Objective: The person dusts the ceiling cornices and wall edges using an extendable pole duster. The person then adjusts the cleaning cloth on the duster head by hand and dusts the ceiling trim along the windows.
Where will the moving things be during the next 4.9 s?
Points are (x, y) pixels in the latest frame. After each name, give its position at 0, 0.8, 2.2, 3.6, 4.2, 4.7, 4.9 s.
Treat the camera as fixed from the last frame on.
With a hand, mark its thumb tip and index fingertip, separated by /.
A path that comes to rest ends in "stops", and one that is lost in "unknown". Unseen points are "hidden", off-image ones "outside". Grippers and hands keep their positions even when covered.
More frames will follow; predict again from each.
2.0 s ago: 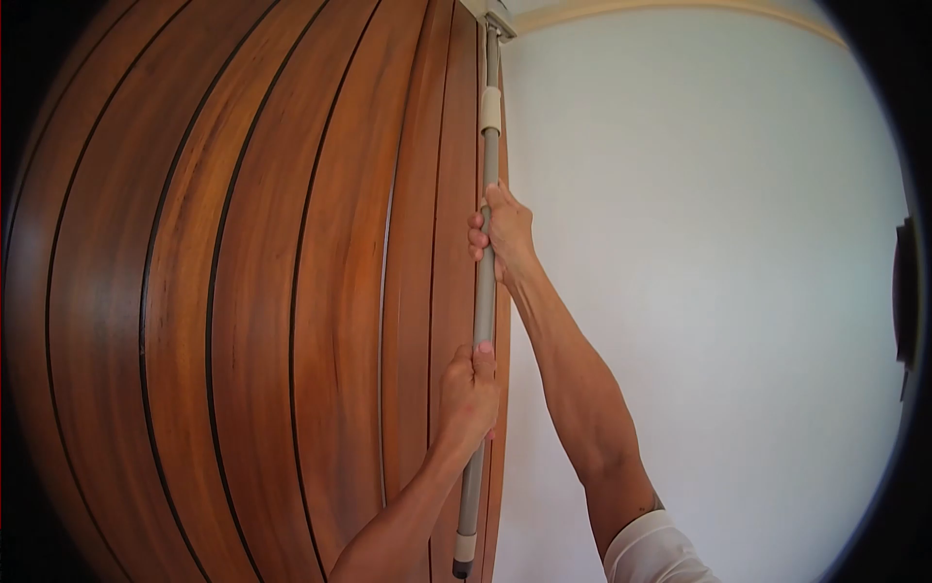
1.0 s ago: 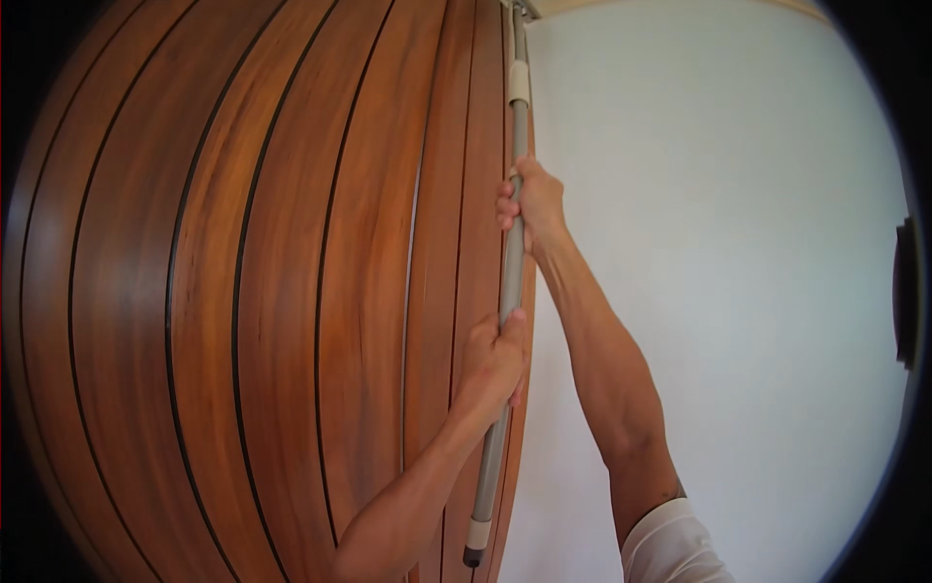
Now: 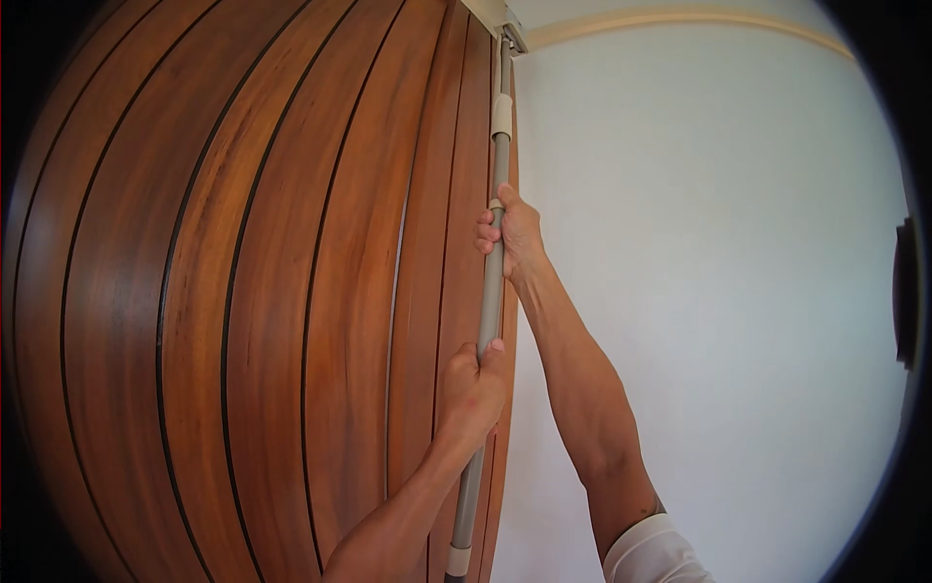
gray extendable pole duster: (497, 226) (492, 224) (492, 223) (502, 230) (503, 180) (499, 181) (497, 186)
left hand: (496, 339)/(494, 371) (493, 329)/(496, 360) (481, 313)/(491, 357) (485, 323)/(491, 375) (480, 261)/(481, 313) (476, 260)/(480, 311) (472, 266)/(478, 316)
right hand: (501, 186)/(495, 200) (498, 183)/(493, 194) (498, 180)/(493, 192) (499, 191)/(489, 195) (505, 148)/(495, 149) stops

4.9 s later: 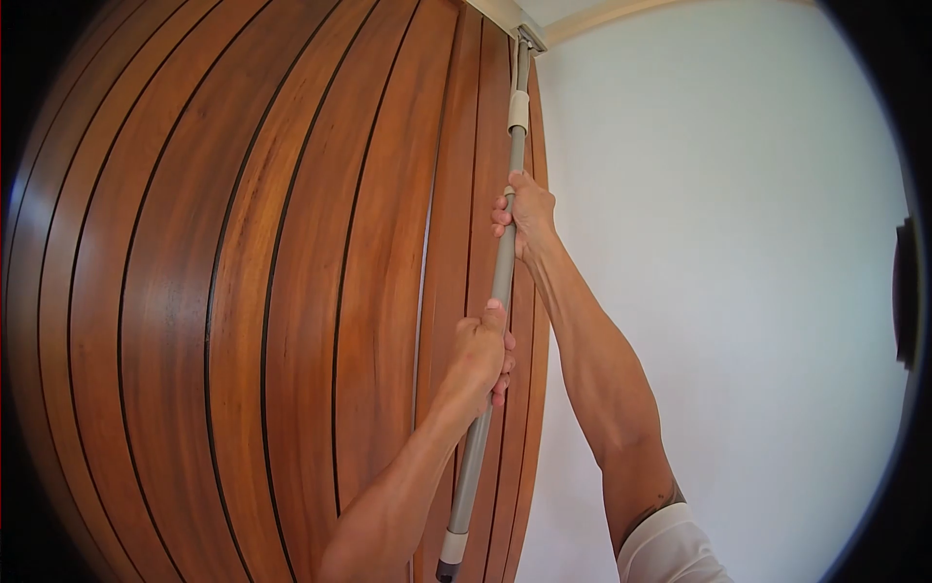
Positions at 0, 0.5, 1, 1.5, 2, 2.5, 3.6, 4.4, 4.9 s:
gray extendable pole duster: (510, 213) (513, 215) (521, 219) (519, 209) stops
left hand: (492, 297)/(505, 345) (495, 305)/(508, 353) (502, 306)/(510, 357) (501, 291)/(506, 344) (505, 283)/(509, 335) (508, 277)/(513, 329) (506, 277)/(510, 327) (508, 285)/(513, 334) (507, 286)/(511, 333)
right hand: (515, 174)/(507, 179) (516, 177)/(510, 185) (520, 183)/(510, 184) (518, 172)/(506, 166) (516, 167)/(505, 160) (518, 163)/(507, 160) (515, 161)/(505, 166) stops

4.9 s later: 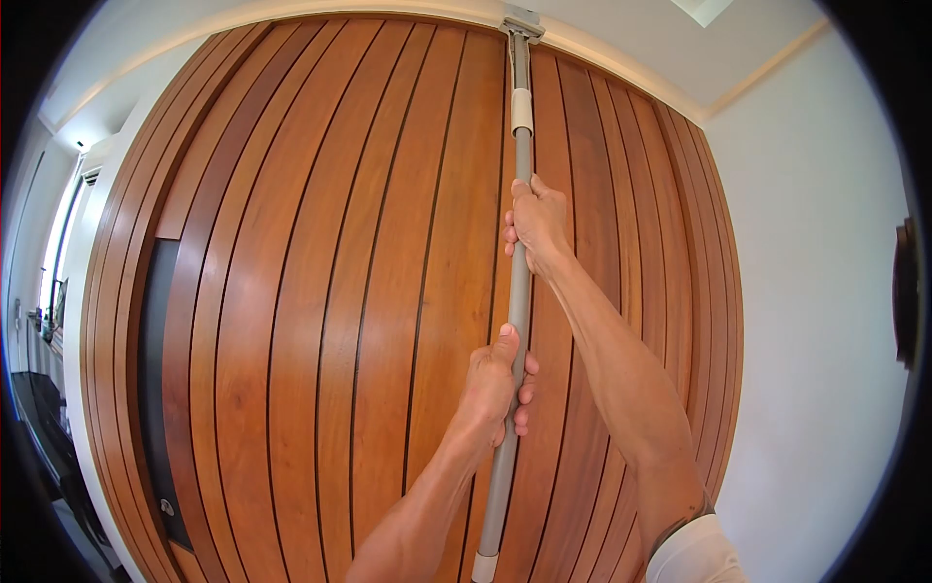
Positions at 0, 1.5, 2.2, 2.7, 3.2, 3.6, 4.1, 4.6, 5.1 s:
gray extendable pole duster: (521, 226) (499, 238) (505, 239) (473, 238) (426, 236) (443, 239) (444, 241) (430, 235) (352, 217)
left hand: (504, 324)/(529, 368) (491, 341)/(475, 371) (477, 353)/(458, 398) (442, 360)/(425, 408) (390, 373)/(372, 420) (408, 372)/(384, 415) (413, 372)/(391, 416) (386, 369)/(366, 416) (307, 366)/(301, 417)
right hand: (519, 182)/(510, 188) (502, 176)/(501, 183) (504, 196)/(499, 204) (472, 194)/(466, 195) (427, 201)/(422, 200) (444, 207)/(438, 195) (446, 207)/(438, 194) (433, 195)/(425, 195) (359, 177)/(351, 182)

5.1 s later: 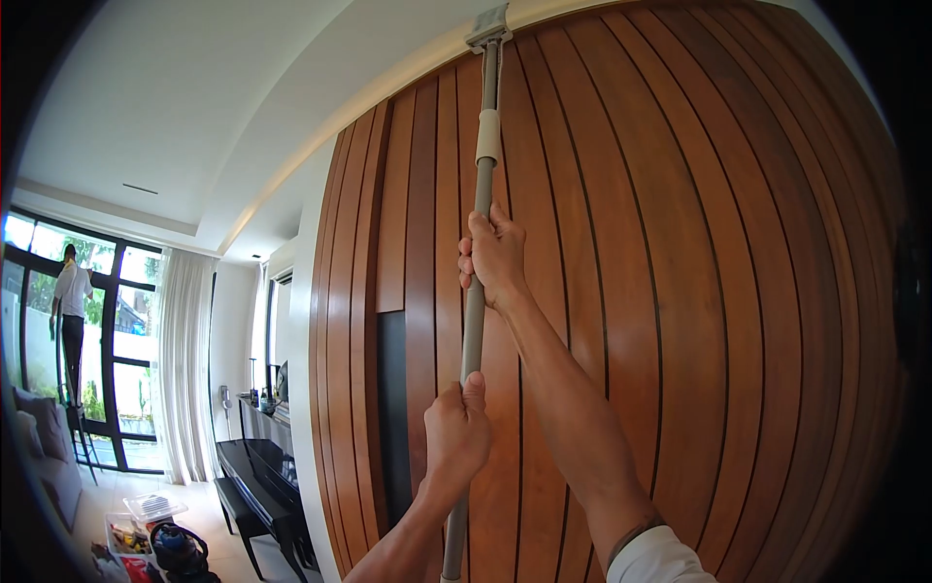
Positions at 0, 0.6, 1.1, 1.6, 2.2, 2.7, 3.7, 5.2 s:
gray extendable pole duster: (479, 248) (410, 266) (377, 307) (340, 526) (338, 354) (299, 332) (263, 317) (242, 326)
left hand: (473, 373)/(477, 412) (403, 371)/(410, 404) (356, 387)/(374, 415) (325, 377)/(334, 404) (323, 392)/(332, 405) (286, 388)/(300, 412) (258, 386)/(267, 410) (238, 375)/(244, 393)
right hand: (474, 213)/(471, 219) (411, 223)/(413, 236) (386, 225)/(392, 226) (369, 262)/(370, 263) (341, 261)/(339, 279) (309, 268)/(310, 284) (266, 294)/(266, 302) (244, 308)/(244, 311)

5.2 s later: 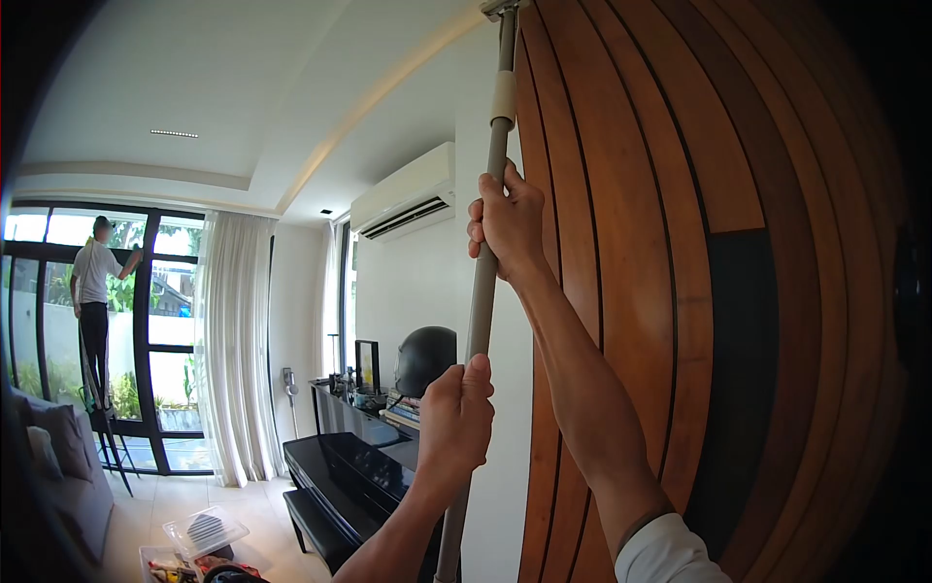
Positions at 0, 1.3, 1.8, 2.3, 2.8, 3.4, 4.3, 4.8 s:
gray extendable pole duster: (491, 216) (377, 245) (365, 250) (357, 258) (357, 292) (322, 282) (306, 286) hidden
left hand: (479, 353)/(486, 399) (368, 338)/(378, 370) (353, 334)/(363, 362) (348, 336)/(357, 360) (344, 344)/(354, 362) (318, 338)/(327, 356) (301, 334)/(308, 351) unknown
right hand: (483, 178)/(481, 186) (380, 217)/(378, 216) (368, 223)/(367, 223) (361, 232)/(361, 233) (362, 244)/(363, 254) (326, 257)/(327, 260) (308, 265)/(309, 266) unknown

